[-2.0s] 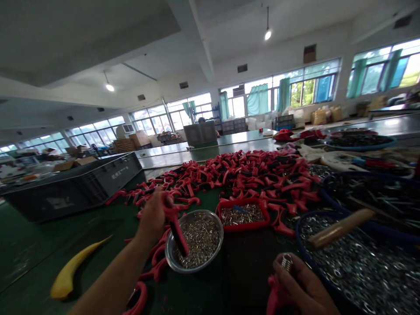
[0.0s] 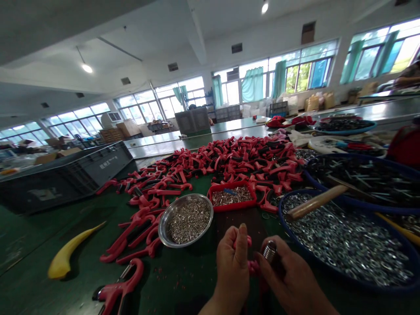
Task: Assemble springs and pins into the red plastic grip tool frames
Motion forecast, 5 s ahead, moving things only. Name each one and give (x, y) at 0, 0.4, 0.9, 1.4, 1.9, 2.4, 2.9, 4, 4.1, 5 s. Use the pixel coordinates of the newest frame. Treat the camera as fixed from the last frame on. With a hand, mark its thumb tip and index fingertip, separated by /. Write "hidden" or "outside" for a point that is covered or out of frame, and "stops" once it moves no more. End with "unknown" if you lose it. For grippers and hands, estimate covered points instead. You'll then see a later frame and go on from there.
red grip tool frame with spring: (262, 272) (257, 272) (255, 276) (250, 278) (248, 274) (247, 242) (246, 239) stops
red plastic lever handle: (251, 264) (248, 269) (248, 277) hidden hidden hidden (215, 237) (219, 235) (219, 235) hidden
left hand: (245, 226)/(247, 245) (246, 229)/(251, 247) (241, 233)/(247, 251) (243, 241)/(248, 262) (242, 243)/(246, 266) (271, 277)/(233, 218) (263, 269)/(239, 215) (225, 196)/(221, 195) (224, 193)/(220, 193) (239, 226)/(234, 227)
right hand: (259, 257)/(261, 255) (254, 260)/(251, 261) (256, 266)/(251, 268) (246, 269)/(242, 275) (247, 275)/(241, 268) (246, 224)/(241, 224) (253, 198)/(252, 200) (232, 194)/(233, 194) (239, 198)/(235, 201) (259, 222)/(254, 227)

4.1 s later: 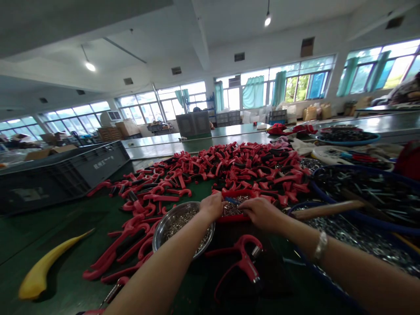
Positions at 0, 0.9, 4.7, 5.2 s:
left hand: (227, 202)/(223, 202) (244, 243)/(239, 242) (259, 306)/(238, 266) (257, 300)/(247, 251)
right hand: (244, 209)/(239, 212) (267, 238)/(260, 243) unknown

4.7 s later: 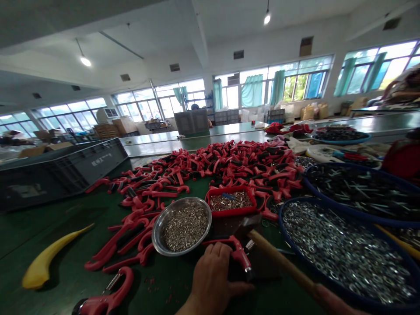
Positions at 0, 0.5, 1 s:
red plastic lever handle: (218, 242) (219, 241) (240, 279)
left hand: (250, 289)/(232, 255) (249, 284)/(241, 242) (234, 234)/(234, 251)

